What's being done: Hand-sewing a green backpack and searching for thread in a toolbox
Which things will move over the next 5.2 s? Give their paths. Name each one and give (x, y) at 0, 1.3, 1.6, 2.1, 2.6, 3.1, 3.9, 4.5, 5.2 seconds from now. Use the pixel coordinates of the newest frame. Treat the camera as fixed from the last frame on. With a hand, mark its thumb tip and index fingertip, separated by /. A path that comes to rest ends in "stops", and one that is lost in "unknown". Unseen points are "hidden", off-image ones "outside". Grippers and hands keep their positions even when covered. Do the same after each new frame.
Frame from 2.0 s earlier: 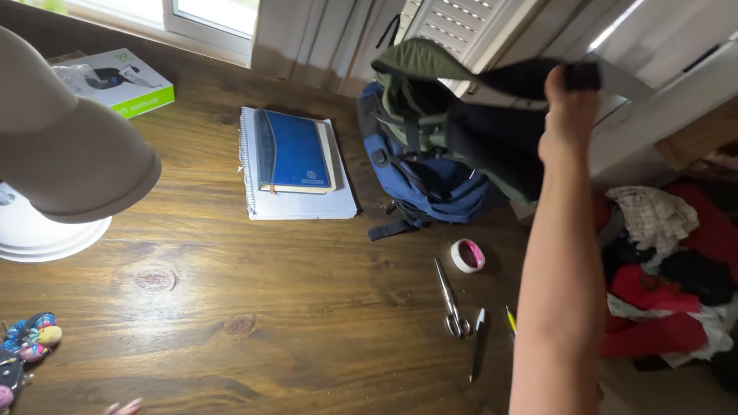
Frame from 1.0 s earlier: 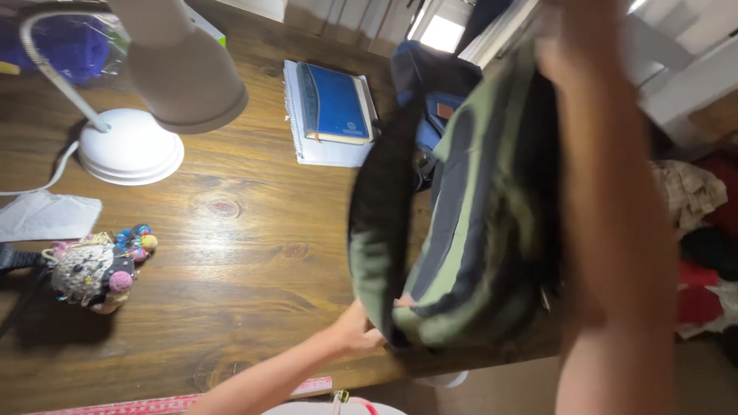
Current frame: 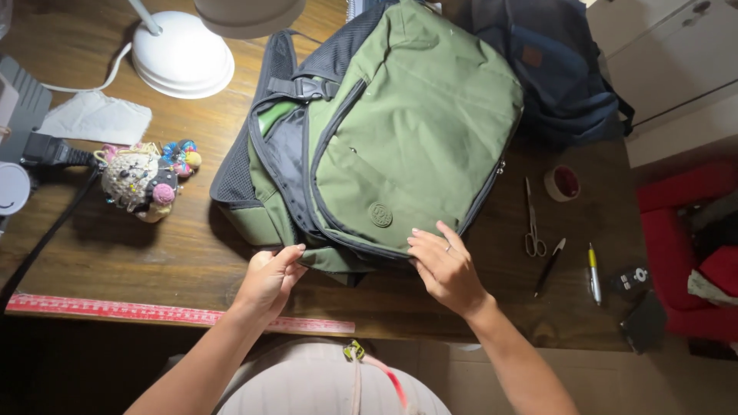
green backpack: (375, 150) (367, 154) (373, 153) (363, 163) (366, 152) stops
left hand: (301, 252)/(294, 244) (344, 175)/(351, 139) (322, 141)/(335, 122) (318, 143)/(319, 147) (354, 142)/(365, 140) (400, 172)/(402, 172) (399, 176)/(397, 187) (393, 214)/(401, 185) (373, 189)/(369, 167)
right hand: (412, 257)/(410, 251) (449, 174)/(451, 173) (461, 171)/(464, 172) (450, 194)/(456, 195) (453, 202)/(453, 200) (449, 200)/(446, 197) (420, 196)/(416, 189) (428, 206)/(429, 198) (437, 243)/(454, 221)

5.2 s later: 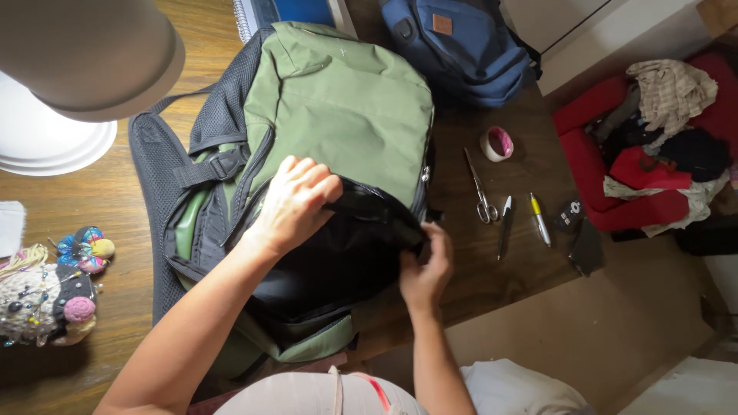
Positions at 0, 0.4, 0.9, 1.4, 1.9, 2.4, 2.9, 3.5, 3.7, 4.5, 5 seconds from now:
green backpack: (311, 179) (306, 186) (312, 179) (315, 180) (316, 190) (303, 189) (307, 190) (306, 191) (296, 192) (305, 191) (308, 190)
left hand: (332, 215)/(324, 198) (324, 166)/(310, 151) (318, 167)/(291, 139) (238, 196)/(242, 194) (248, 162)/(253, 177) (280, 229)/(233, 220) (295, 177)/(267, 151) (259, 171)/(264, 171) (257, 183)/(258, 185) (277, 178)/(277, 172) (286, 179)/(285, 175)
right hand: (412, 250)/(423, 227) (412, 165)/(423, 157) (408, 184)/(411, 183) (447, 155)/(440, 147) (417, 180)/(413, 170) (301, 204)/(305, 173) (362, 199)/(368, 192) (379, 172)/(387, 146) (358, 144)/(365, 128) (330, 143)/(331, 140) (326, 146)/(320, 132)

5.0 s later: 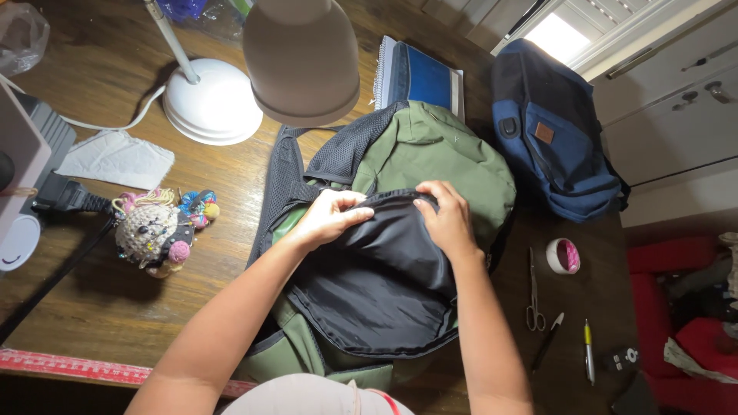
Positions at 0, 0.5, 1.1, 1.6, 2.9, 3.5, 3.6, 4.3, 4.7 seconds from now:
green backpack: (386, 231) (384, 236) (383, 238) (394, 230) (394, 236) (398, 223) (398, 220) (393, 224) (393, 239)
yellow-green thread snips: hidden hidden hidden hidden outside (360, 245) (361, 243) (359, 239) (336, 281)
left hand: (372, 214)/(372, 211) (374, 214)/(373, 206) (362, 208)/(367, 201) (361, 197)/(359, 198) (357, 200)/(355, 209) (354, 198)/(354, 205) (353, 198)/(355, 207) (345, 205)/(347, 214) (179, 374)/(172, 384)
right hand: (417, 200)/(418, 187) (377, 193)/(378, 194) (350, 225)/(350, 226) (367, 203)/(368, 198) outside/(443, 391) (362, 229)/(342, 237) (363, 225)/(346, 233) (357, 227)/(344, 239) (320, 360)/(314, 365)

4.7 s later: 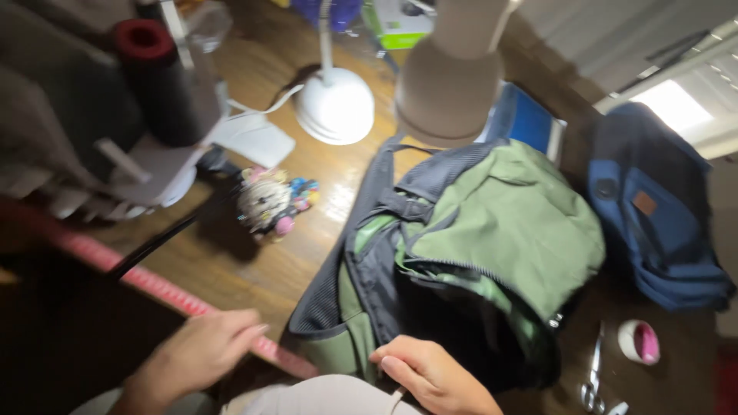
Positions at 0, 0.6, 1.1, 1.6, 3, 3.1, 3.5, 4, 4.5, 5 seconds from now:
yellow-green thread snips: (400, 292) (347, 355) stops
crocheted pincushion: (271, 202) (280, 201) (272, 209) (283, 216) (286, 180) stops
sewing needle with thread: hidden hidden hidden hidden (375, 231) (385, 244) (402, 270) (444, 291) (538, 347) (628, 394)
left hand: (256, 328)/(246, 334) (302, 246)/(263, 181) (285, 241)/(251, 183) (293, 245)/(274, 204) (370, 240)/(374, 222) (372, 240)/(375, 243) (342, 227)/(345, 240) (363, 304)/(358, 311) (401, 358)/(396, 359) outside
right hand: (384, 356)/(374, 359) (362, 312)/(360, 312) (310, 198)/(317, 185) (299, 201)/(299, 193) (381, 232)/(377, 233) (402, 236)/(396, 238) (411, 272)/(406, 277) (458, 297)/(446, 302) (535, 352)/(528, 355) (616, 400)/(605, 395)

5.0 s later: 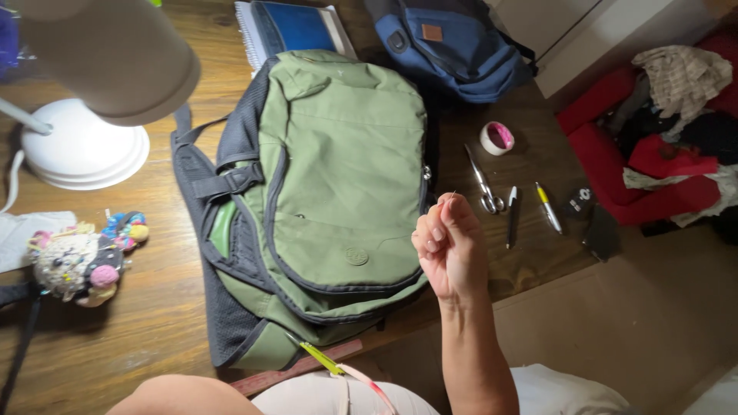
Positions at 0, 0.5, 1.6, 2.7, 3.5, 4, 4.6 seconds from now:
sewing needle with thread: (452, 194) (503, 199) hidden (400, 265) (485, 268) (447, 267) (376, 246)
white desk lamp: (115, 69) (115, 69) (115, 69) (115, 69) (115, 69) (115, 69) (115, 50)
left hand: (377, 318)/(389, 310) (418, 264)/(416, 265) (399, 254)/(396, 268) (381, 264)/(388, 269) (382, 309)/(390, 282) (347, 308)/(350, 277) (140, 52)/(48, 27)
right hand: (448, 205)/(442, 208) (502, 208)/(490, 213) (432, 245)/(429, 252) (428, 239)/(421, 245) (501, 262)/(503, 265) (439, 284)/(435, 272) (369, 267)/(372, 256)

